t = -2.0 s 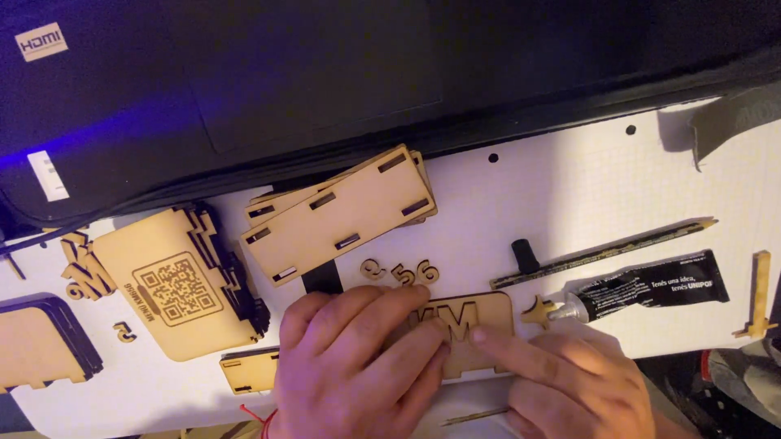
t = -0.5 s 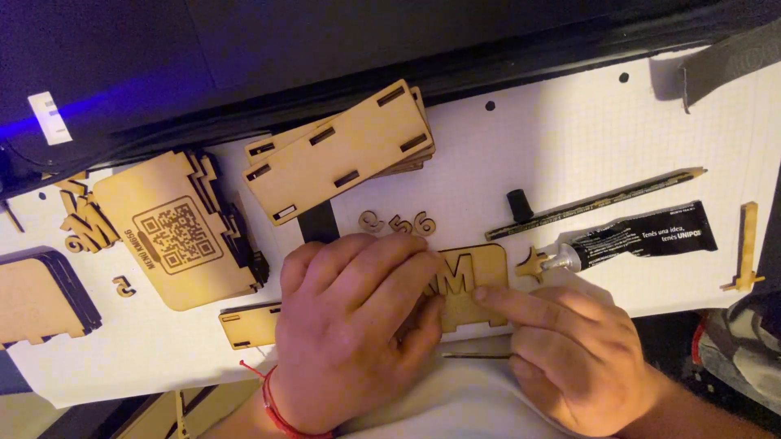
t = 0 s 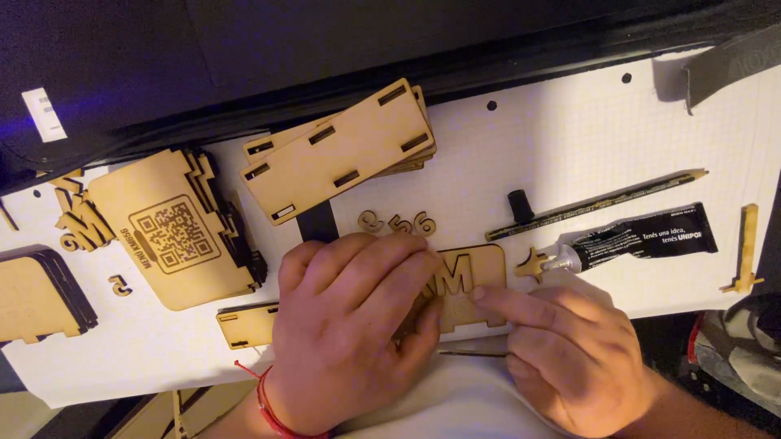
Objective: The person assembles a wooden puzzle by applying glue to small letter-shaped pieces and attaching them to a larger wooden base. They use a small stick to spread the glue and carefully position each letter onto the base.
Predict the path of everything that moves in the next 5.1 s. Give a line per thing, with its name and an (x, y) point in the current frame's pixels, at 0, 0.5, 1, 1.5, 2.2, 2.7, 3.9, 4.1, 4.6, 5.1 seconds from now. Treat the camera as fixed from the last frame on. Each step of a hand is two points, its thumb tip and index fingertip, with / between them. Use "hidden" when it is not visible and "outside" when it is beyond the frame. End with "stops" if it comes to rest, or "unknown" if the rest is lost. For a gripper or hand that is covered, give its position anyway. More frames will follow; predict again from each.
thin metal tweezers: (476, 352) (475, 353) (477, 354) (507, 386) outside outside outside outside outside outside
left hand: (433, 291)/(439, 256) (433, 289)/(439, 257) (432, 291)/(437, 257) (421, 319)/(436, 304) (474, 345)/(470, 316) (470, 340)/(474, 313) (470, 310)/(483, 303) (467, 310)/(480, 303) (474, 370)/(482, 336) (374, 387)/(382, 389)
right hand: (514, 346)/(518, 354) (512, 348)/(514, 351) (518, 348)/(517, 354) (552, 378)/(541, 374) outside outside outside outside outside outside

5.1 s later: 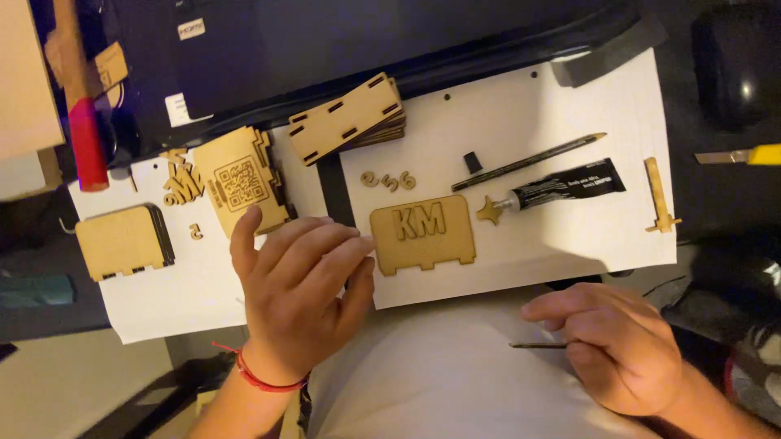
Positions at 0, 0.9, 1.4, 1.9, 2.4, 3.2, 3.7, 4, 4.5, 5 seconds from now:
thin metal tweezers: (542, 345) (496, 296) (500, 312) (507, 364) (512, 410) (391, 265) (446, 255) (528, 269) (586, 223) (526, 186)
left hand: (364, 249)/(368, 249) (335, 270)/(346, 268) (320, 294)/(340, 300) (286, 338)/(288, 348) (290, 337)/(272, 311) (260, 299)/(253, 266) (256, 311)/(257, 301) (328, 230)/(344, 227) (361, 197)/(367, 201) (357, 198)/(355, 205)
right hand: (573, 333)/(571, 342) (519, 296)/(517, 293) (523, 313)/(528, 302) (530, 362)/(537, 360) (536, 415)/(541, 412) (409, 268)/(416, 265) (465, 262)/(462, 257) (561, 296)/(562, 281) (584, 255)/(580, 238) (540, 205)/(521, 204)

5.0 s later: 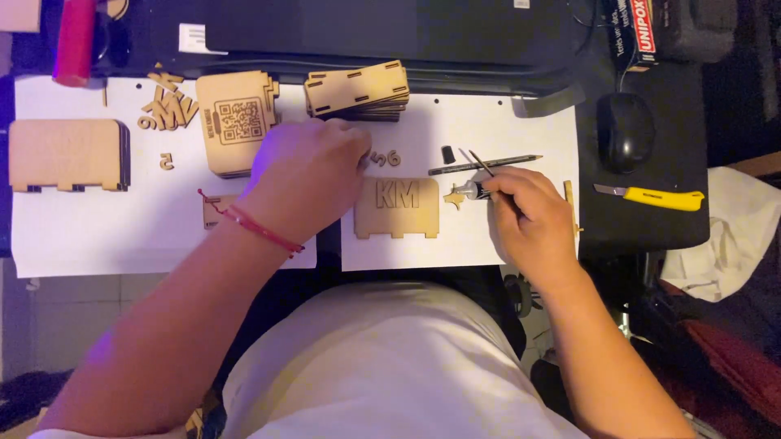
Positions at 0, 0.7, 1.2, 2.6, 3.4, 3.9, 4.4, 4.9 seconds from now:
thin metal tweezers: (491, 173) (489, 175) (475, 210) (476, 220) (482, 219) (489, 232) (475, 228) (475, 232)
black glue tube: (491, 189) (491, 189) (491, 189) (491, 189) (491, 189) (523, 191) stops
left hand: (354, 156)/(350, 162) (357, 157)/(353, 161) (355, 180)/(374, 169) (347, 204)/(365, 187) (433, 212)/(431, 229) (492, 198)/(497, 197) (497, 196)/(501, 198) (498, 196)/(504, 195)
right hand: (498, 191)/(486, 186) (499, 192)/(485, 189) (505, 255)/(478, 223) (481, 235)/(479, 215) (490, 226)/(496, 232) (487, 229)/(494, 237) (481, 237)/(488, 253) (491, 244)/(494, 270)

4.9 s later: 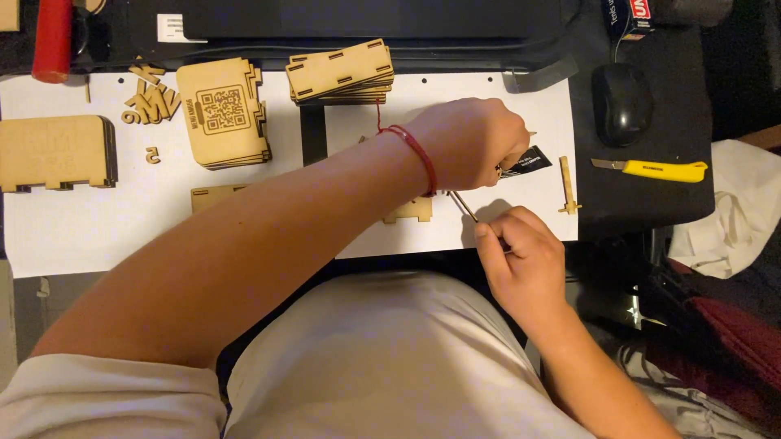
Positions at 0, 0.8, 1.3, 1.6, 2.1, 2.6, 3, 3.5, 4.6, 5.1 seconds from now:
thin metal tweezers: (467, 210) (466, 212) (467, 214) (468, 214) (467, 217) (467, 212) (470, 204) (499, 202) (529, 222) (533, 202)
black glue tube: (520, 163) (504, 167) stops
small round wooden character piece: hidden (438, 197) hidden hidden hidden hidden hidden hidden (416, 202) (416, 202)
left hand: (490, 173)/(496, 171) (435, 206)/(440, 199) (439, 189)/(441, 187) (408, 171)/(404, 172) (419, 194)/(419, 196) (429, 184)/(434, 184) (431, 184)/(433, 179) (427, 179)/(421, 183) (406, 179)/(395, 198) (434, 185)/(427, 182)
right hand: (483, 222)/(488, 247) (478, 222)/(488, 240) (482, 229)/(491, 248) (484, 229)/(494, 250) (484, 232)/(493, 251) (479, 223)/(489, 241) (491, 217)/(492, 243) (521, 212)/(500, 244) (551, 236)/(543, 265) (552, 217)/(535, 241)

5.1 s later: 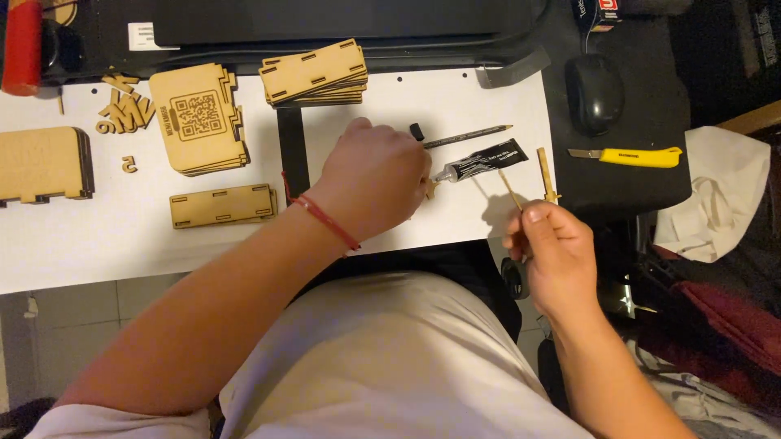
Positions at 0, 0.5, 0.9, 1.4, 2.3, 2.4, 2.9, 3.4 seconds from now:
thin metal tweezers: (512, 193) (512, 159) (470, 169) (460, 174) (468, 207) (457, 211) (442, 201) (446, 196)
left hand: (414, 180)/(407, 178) (404, 180)/(406, 180) (407, 170)/(410, 171) (409, 167)/(409, 165) (462, 156)/(440, 151) (453, 153)/(448, 152) (457, 148)/(454, 147) (455, 147)/(455, 149)
right hand: (532, 206)/(517, 231) (526, 177)/(513, 204) (487, 179)/(479, 203) (475, 182)/(473, 203) (490, 223)/(490, 238) (479, 229)/(479, 243) (462, 220)/(473, 246) (464, 213)/(470, 239)

